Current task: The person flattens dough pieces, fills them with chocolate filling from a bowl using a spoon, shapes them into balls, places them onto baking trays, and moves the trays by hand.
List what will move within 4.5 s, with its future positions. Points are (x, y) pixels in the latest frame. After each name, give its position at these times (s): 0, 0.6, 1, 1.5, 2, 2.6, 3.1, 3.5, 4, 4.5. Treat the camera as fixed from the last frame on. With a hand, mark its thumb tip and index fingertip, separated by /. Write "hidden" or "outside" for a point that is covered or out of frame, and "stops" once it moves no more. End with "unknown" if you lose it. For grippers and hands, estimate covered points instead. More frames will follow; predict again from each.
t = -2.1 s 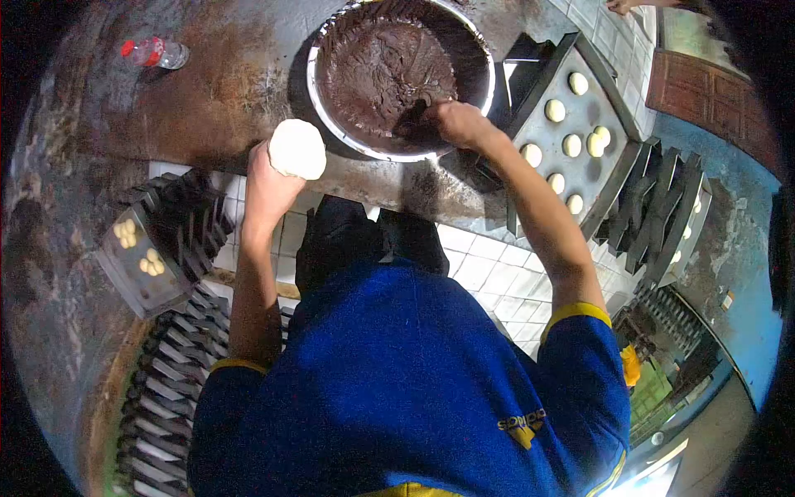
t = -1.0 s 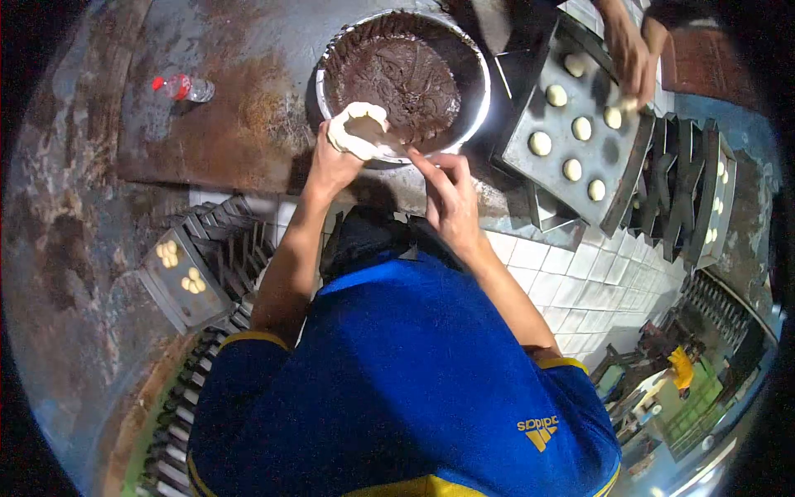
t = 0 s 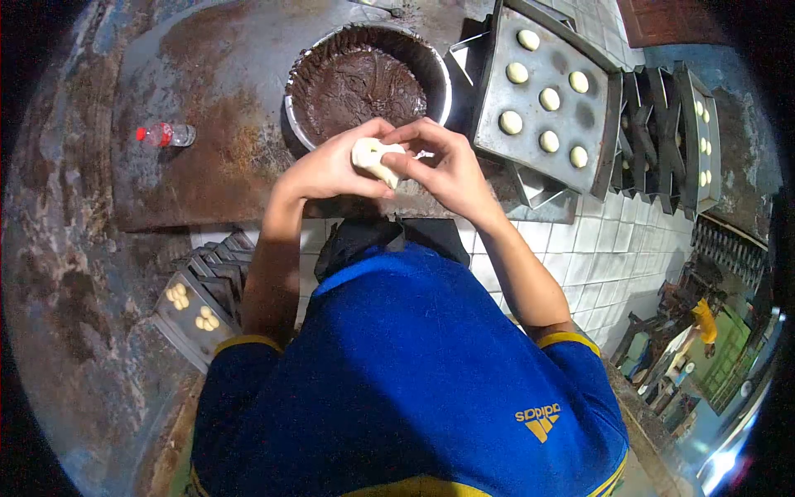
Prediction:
pale dough ball: (376, 160) (387, 124) (418, 125) (564, 102) (674, 143) (633, 140) (592, 117) stops
pale dough ball: (579, 82) (579, 82) (579, 82) (579, 82) (579, 82) (579, 82) (579, 82) (584, 80) (575, 95) (528, 102)
left hand: (392, 199)/(401, 158) (369, 127)/(385, 103) (429, 124)/(433, 108) (605, 107)/(582, 82) (704, 174)/(709, 133) (635, 149)/(638, 119) (578, 137)/(565, 92) (540, 130)/(523, 94) (590, 74)/(581, 83) (541, 36)/(552, 58)
right hand: (388, 168)/(392, 145) (390, 152)/(387, 106) (440, 145)/(449, 83) (586, 125)/(573, 104) (679, 175)/(673, 140) (651, 149)/(650, 131) (589, 125)/(599, 108) (594, 91)/(592, 80) (591, 100)/(585, 90) (565, 50)/(546, 66)

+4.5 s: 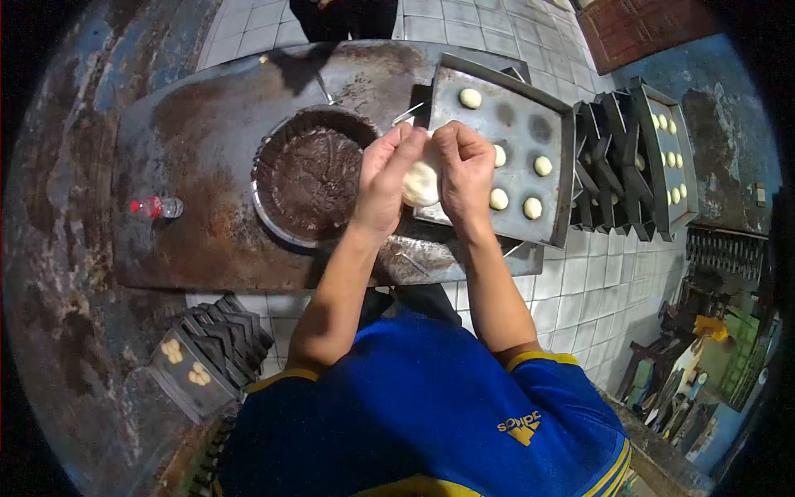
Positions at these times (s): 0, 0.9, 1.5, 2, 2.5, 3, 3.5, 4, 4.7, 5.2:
pale dough ball: (421, 183) (276, 237) (245, 249) (242, 250) (237, 255) (245, 252) (268, 235) (322, 237) (323, 251) (340, 226)
metal spoon: hidden hidden (346, 203) (334, 209) (330, 222) (306, 231) (279, 240) hidden hidden hidden
left hand: (403, 124)/(425, 140) (285, 248)/(261, 229) (260, 250)/(251, 240) (260, 251)/(244, 240) (255, 254)/(241, 247) (264, 252)/(250, 244) (277, 241)/(269, 229) (335, 258)/(334, 239) (327, 251)/(336, 239) (340, 232)/(351, 202)
right hand: (435, 128)/(424, 147) (408, 272)/(406, 260) (353, 210)/(362, 212) (345, 222)/(344, 217) (337, 225)/(342, 220) (320, 231)/(313, 230) (317, 264)/(284, 244) (366, 268)/(376, 236) (310, 282)/(297, 224) (335, 260)/(340, 195)

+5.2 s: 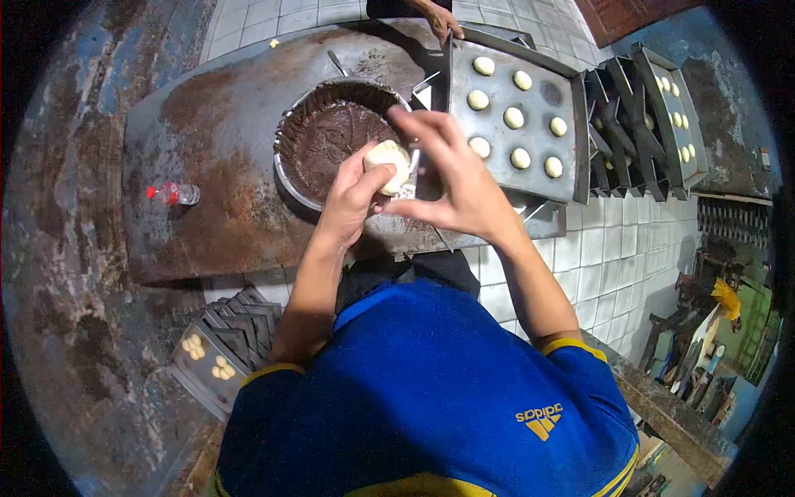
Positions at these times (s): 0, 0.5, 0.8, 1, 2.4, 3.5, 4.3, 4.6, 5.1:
pale dough ball: (386, 166) (480, 102) (587, 104) (609, 108) (579, 82) hidden hidden hidden hidden
pale dough ball: hidden hidden hidden hidden hidden (557, 163) (546, 172) (436, 196) (293, 214)
square metal baking tray: (514, 118) (514, 118) (514, 118) (514, 118) (541, 109) hidden hidden hidden hidden
left hand: (391, 165)/(398, 140) (510, 89)/(491, 76) (621, 113)/(612, 86) (634, 120)/(625, 78) (505, 198)/(501, 189) (536, 175)/(528, 169) (522, 141)/(520, 144) (456, 211)/(440, 180) (304, 224)/(284, 205)
right hand: (394, 183)/(398, 118) (502, 126)/(484, 100) (591, 103)/(581, 91) (619, 115)/(605, 94) (610, 98)/(602, 95) (560, 164)/(556, 165) (555, 144)/(537, 156) (453, 183)/(455, 182) (408, 168)/(405, 155)

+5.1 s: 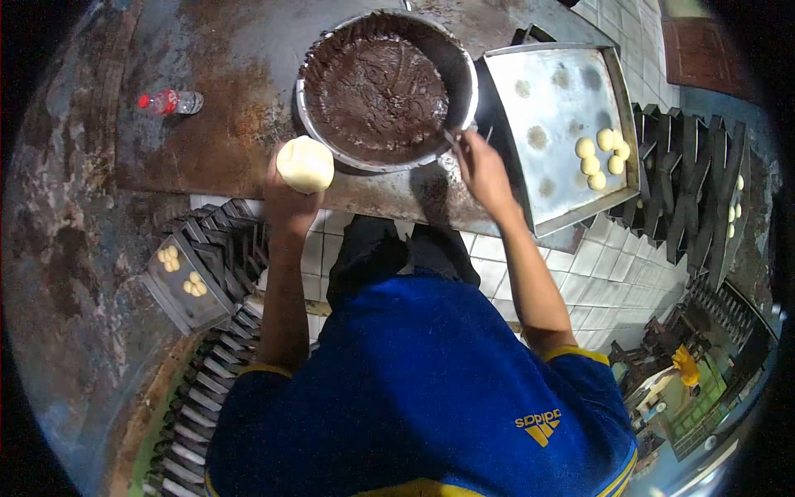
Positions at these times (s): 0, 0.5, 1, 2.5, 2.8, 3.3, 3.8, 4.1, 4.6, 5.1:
pale dough ball: (304, 164) (295, 171) (322, 145) (474, 261) (448, 289) (420, 293) (576, 312) (623, 310) (599, 197) (550, 187)
metal spoon: (453, 144) (414, 63) (395, 128) (521, 326) hidden hidden hidden hidden hidden hidden
left hand: (315, 178)/(297, 150) (308, 173)/(290, 158) (335, 153)/(318, 132) (492, 305)/(494, 271) (437, 305)/(460, 287) (452, 379)/(455, 348) (613, 407)/(638, 395) (655, 372)/(684, 352) (619, 217)/(638, 189) (548, 199)/(537, 141)
right hand: (458, 149)/(459, 133) (426, 72)/(416, 57) (420, 141)/(404, 129) (500, 320)/(509, 270) (435, 362)/(447, 344) (430, 360)/(446, 307) (587, 379)/(616, 326) (652, 362)/(671, 302) (641, 250)/(651, 220) (556, 197)/(562, 174)

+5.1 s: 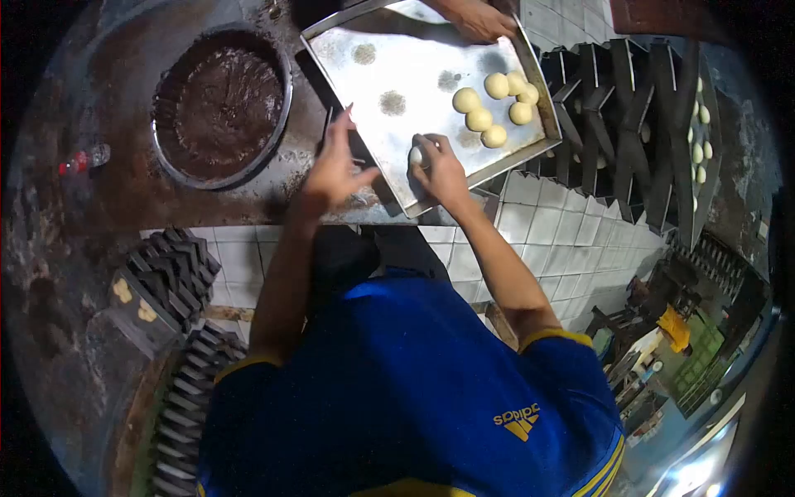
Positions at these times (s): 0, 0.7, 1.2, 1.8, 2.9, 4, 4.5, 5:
pale dough ball: (494, 135) (491, 133) (404, 147) (218, 155) (159, 210) (142, 176) (161, 159) (177, 208)
metal spoon: hidden hidden hidden hidden (243, 117) (141, 169) (224, 183) hidden
left hand: (378, 173)/(349, 109) (401, 170)/(396, 123) (389, 114)/(406, 137) (151, 139)/(180, 138) (161, 217)/(146, 201) (138, 187)/(129, 168) (165, 166)/(167, 155) (187, 239)/(196, 206)
right hand: (414, 167)/(420, 137) (491, 141)/(504, 134) (394, 165)/(403, 147) (170, 124)/(181, 134) (232, 125)/(231, 105) (142, 190)/(125, 181) (229, 215)/(217, 198) (151, 253)/(145, 201)

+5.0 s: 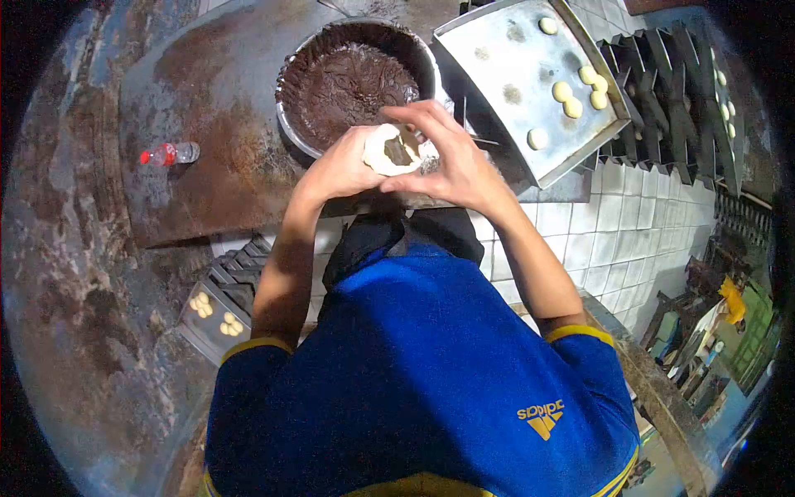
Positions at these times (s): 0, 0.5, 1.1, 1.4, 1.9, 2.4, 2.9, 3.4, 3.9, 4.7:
pale dough ball: (393, 149) (369, 138) (382, 123) (440, 94) (599, 89) (563, 88) (522, 88) (523, 91) (523, 91) hidden
pale dough ball: (573, 108) (573, 108) (573, 108) (573, 108) (573, 108) (573, 108) (573, 108) (569, 110) (564, 112) (462, 110)
left hand: (402, 181)/(409, 151) (370, 138)/(379, 126) (390, 117)/(393, 104) (427, 81)/(420, 67) (650, 113)/(637, 75) (573, 95)/(565, 60) (507, 101)/(480, 56) (476, 158)/(449, 135) (540, 105)/(526, 93) (444, 68)/(467, 83)
right hand: (389, 177)/(392, 120) (375, 169)/(375, 99) (400, 153)/(404, 64) (452, 95)/(445, 75) (593, 93)/(585, 62) (613, 116)/(604, 86) (527, 99)/(520, 78) (568, 95)/(565, 80) (580, 116)/(567, 107) (478, 66)/(464, 79)

